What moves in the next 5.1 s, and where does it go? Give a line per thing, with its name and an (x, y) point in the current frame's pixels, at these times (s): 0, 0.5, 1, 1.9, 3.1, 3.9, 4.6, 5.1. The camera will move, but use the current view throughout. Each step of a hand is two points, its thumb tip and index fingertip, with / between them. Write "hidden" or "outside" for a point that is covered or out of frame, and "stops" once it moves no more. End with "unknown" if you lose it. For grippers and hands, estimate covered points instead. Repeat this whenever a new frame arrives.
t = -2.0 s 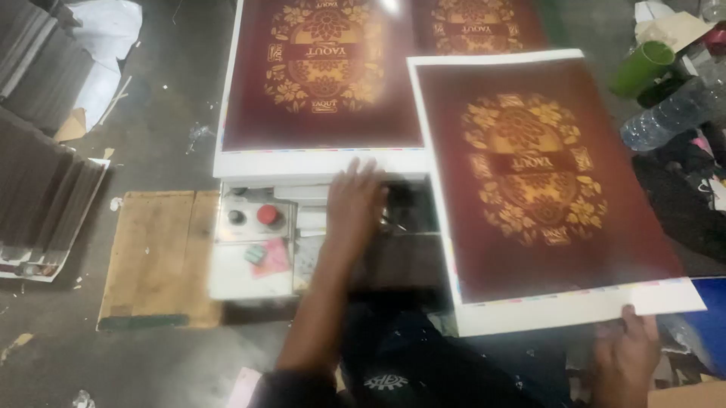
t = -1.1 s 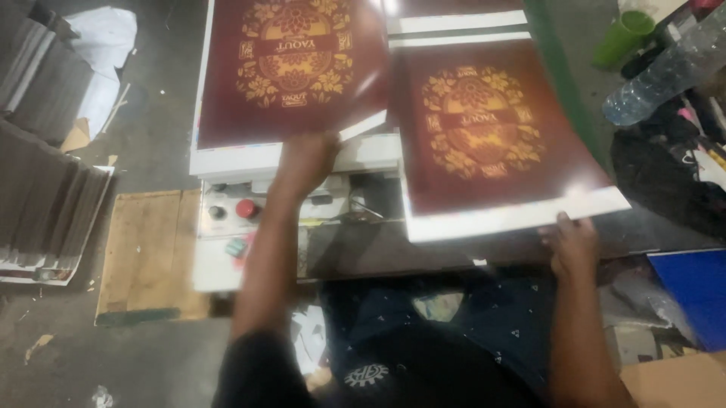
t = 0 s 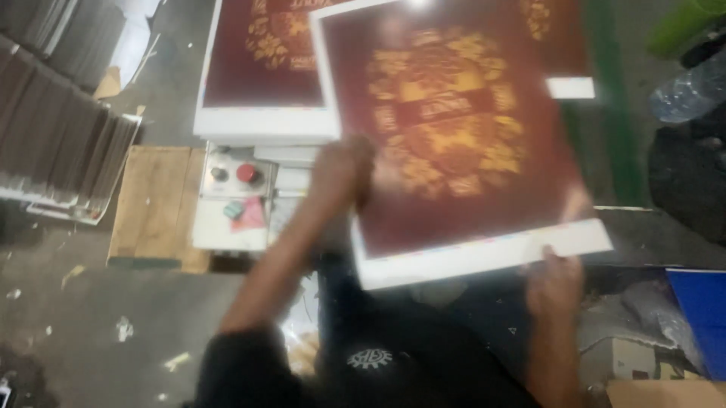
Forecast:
maroon and gold printed sheet: (446, 111) (514, 160) (483, 138) (463, 33) (463, 33) hidden hidden hidden
maroon and gold printed sheet: (284, 28) (284, 28) (284, 28) (293, 41) (487, 150) outside stops
maroon and gold printed sheet: hidden hidden hidden hidden (305, 48) (316, 39) (417, 99) (513, 126)
left hand: (363, 178)/(363, 165) (346, 142)/(325, 110) (345, 147)/(328, 127) (330, 149)/(318, 152) (349, 159)/(333, 124) (328, 133)/(330, 125) (429, 220)/(425, 195) (356, 169)/(344, 138)
right hand: (545, 248)/(548, 238) (598, 311)/(606, 312) (590, 257)/(598, 241) (545, 208)/(554, 198) (577, 291)/(571, 285) (550, 186)/(547, 181) (499, 229)/(492, 225) (578, 262)/(580, 251)

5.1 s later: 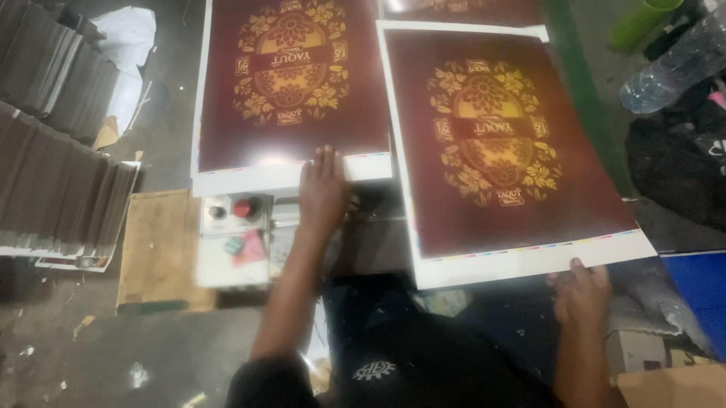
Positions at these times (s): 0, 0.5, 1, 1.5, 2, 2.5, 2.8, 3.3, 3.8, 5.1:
maroon and gold printed sheet: (495, 130) (484, 114) (479, 60) (479, 60) (479, 60) (479, 60) hidden hidden hidden hidden
maroon and gold printed sheet: (292, 60) (292, 63) (302, 62) (303, 46) (452, 91) (498, 125) (483, 104) (496, 40) (496, 40) hidden
maroon and gold printed sheet: hidden hidden hidden (367, 112) (367, 112) (290, 71) (294, 79) (322, 97) (404, 106) (478, 96)
maroon and gold printed sheet: hidden hidden hidden hidden hidden hidden hidden (216, 83) (216, 83) (298, 56)
left hand: (347, 183)/(333, 153) (342, 174)/(333, 170) (345, 177)/(335, 168) (319, 124)/(321, 123) (395, 207)/(396, 189) (307, 174)/(313, 164) (324, 180)/(327, 173) (380, 209)/(378, 200) (379, 192)/(386, 187) (315, 153)/(312, 157)
right hand: (575, 259)/(575, 247) (554, 214)/(554, 207) (530, 195)/(536, 186) (478, 218)/(471, 204) (526, 216)/(533, 205) (585, 236)/(589, 223) (569, 200)/(576, 189) (496, 211)/(496, 197) (516, 223)/(513, 218) (567, 205)/(569, 194)

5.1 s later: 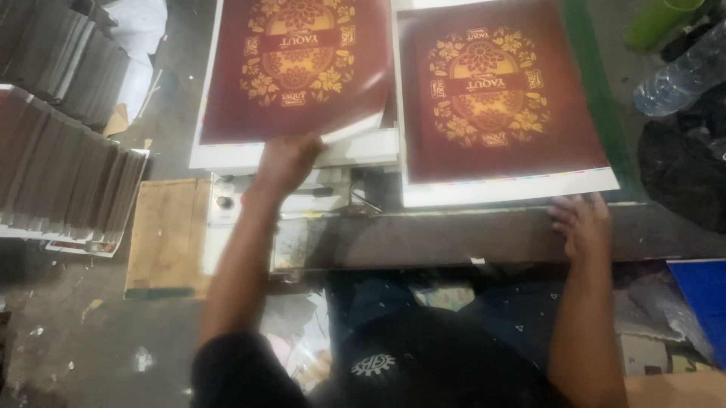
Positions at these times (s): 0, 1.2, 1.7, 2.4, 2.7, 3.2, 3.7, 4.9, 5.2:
maroon and gold printed sheet: (298, 43) (458, 116) (497, 143) (472, 54) (472, 54) (472, 54) (472, 54) hidden hidden
maroon and gold printed sheet: hidden (303, 47) (297, 52) (317, 69) (382, 97) (486, 119) (505, 152) (500, 40) (500, 40)
maroon and gold printed sheet: hidden hidden hidden (214, 79) (214, 79) (214, 79) (295, 62) (381, 107) (461, 121)
left hand: (318, 143)/(315, 147) (351, 177)/(333, 137) (305, 153)/(306, 157) (353, 186)/(353, 174) (450, 244)/(440, 226) (340, 151)/(323, 108) (320, 121)/(319, 119) (443, 229)/(439, 211) (354, 155)/(341, 129)
right hand: (576, 199)/(579, 187) (577, 237)/(586, 218) (607, 258)/(614, 247) (538, 208)/(550, 199) (468, 224)/(456, 226) (591, 246)/(597, 228) (605, 279)/(609, 277) (499, 224)/(492, 212) (581, 244)/(579, 237)

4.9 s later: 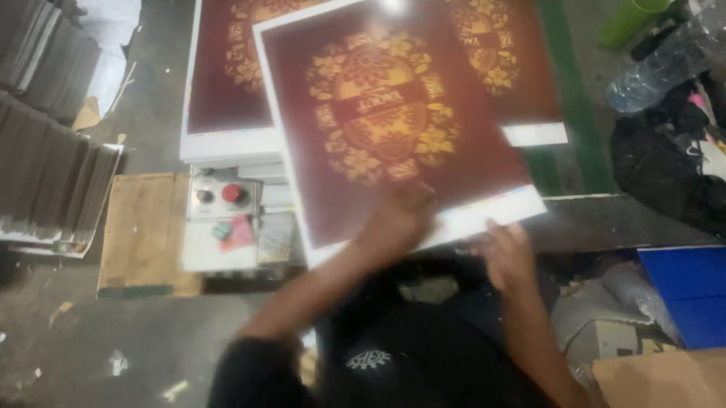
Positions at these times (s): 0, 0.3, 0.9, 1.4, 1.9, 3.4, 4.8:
maroon and gold printed sheet: (378, 104) (454, 121) (499, 153) (481, 118) (481, 76) (481, 76) hidden
maroon and gold printed sheet: (244, 43) (244, 43) (292, 34) (311, 65) (351, 99) (489, 144) hidden
maroon and gold printed sheet: hidden hidden hidden (215, 78) (215, 78) (295, 34) (489, 131)
left hand: (436, 226)/(432, 209) (347, 152)/(334, 127) (303, 129)/(302, 129) (348, 177)/(345, 172) (420, 236)/(415, 231) (301, 116)/(304, 121) (331, 159)/(306, 116)
right hand: (488, 223)/(482, 211) (566, 243)/(564, 236) (598, 281)/(604, 273) (567, 229)/(568, 221) (486, 241)/(480, 221) (578, 267)/(577, 263) (598, 268)/(598, 254)

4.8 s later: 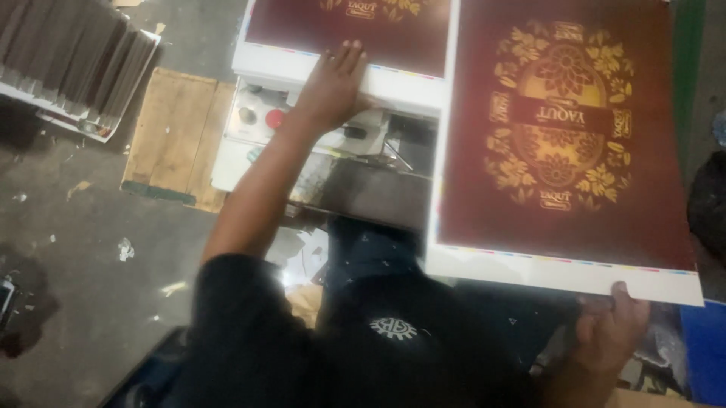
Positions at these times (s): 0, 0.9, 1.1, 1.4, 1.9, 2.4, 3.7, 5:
maroon and gold printed sheet: (560, 117) (543, 146) (553, 115) (552, 70) outside outside outside hidden
maroon and gold printed sheet: (357, 14) outside outside outside (432, 59) (521, 90) (562, 49) (562, 49)
maroon and gold printed sheet: hidden hidden hidden hidden outside outside outside (603, 136)
maroon and gold printed sheet: hidden hidden hidden hidden hidden hidden (422, 46) outside
left hand: (376, 108)/(361, 53) (349, 84)/(349, 83) (357, 108)/(350, 99) (347, 95)/(346, 91) (449, 211)/(460, 194) (410, 122)/(389, 73) (347, 59)/(353, 55) (347, 96)/(353, 80)
right hand: (622, 288)/(627, 275) (608, 304)/(611, 298) (617, 264)/(622, 257) (611, 199)/(608, 194) (470, 219)/(463, 200) (560, 245)/(572, 231) (592, 193)/(595, 187) (639, 286)/(653, 274)

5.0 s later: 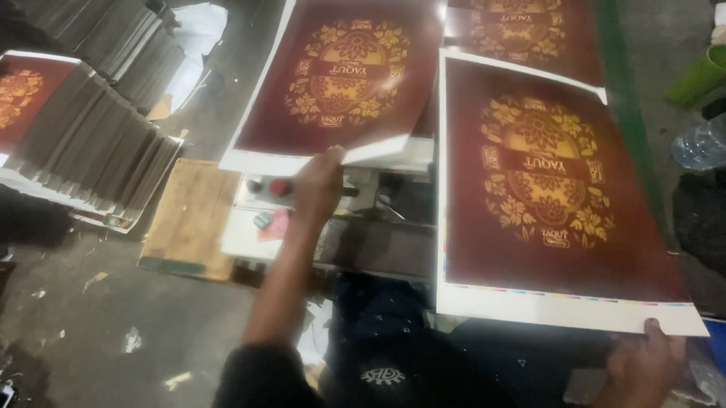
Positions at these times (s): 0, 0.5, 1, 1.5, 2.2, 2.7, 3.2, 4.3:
maroon and gold printed sheet: (542, 169) (539, 160) (556, 85) (556, 85) (556, 85) (556, 85) hidden hidden
maroon and gold printed sheet: (346, 71) (358, 81) (360, 84) (433, 114) (547, 191) (528, 157) (530, 94) (530, 94)
maroon and gold printed sheet: hidden hidden hidden (336, 48) (336, 48) (392, 36) (411, 64) (541, 169)
left hand: (337, 163)/(340, 151) (338, 181)/(345, 164) (341, 187)/(349, 171) (459, 256)/(460, 224) (376, 169)/(367, 142) (348, 143)/(352, 135) (380, 196)/(381, 181) (359, 146)/(350, 123)
right hand: (649, 321)/(660, 308) (628, 295)/(641, 285) (608, 226)/(622, 218) (503, 237)/(508, 224) (612, 290)/(623, 275) (605, 281)/(614, 271) (583, 232)/(594, 223) (635, 299)/(637, 289)

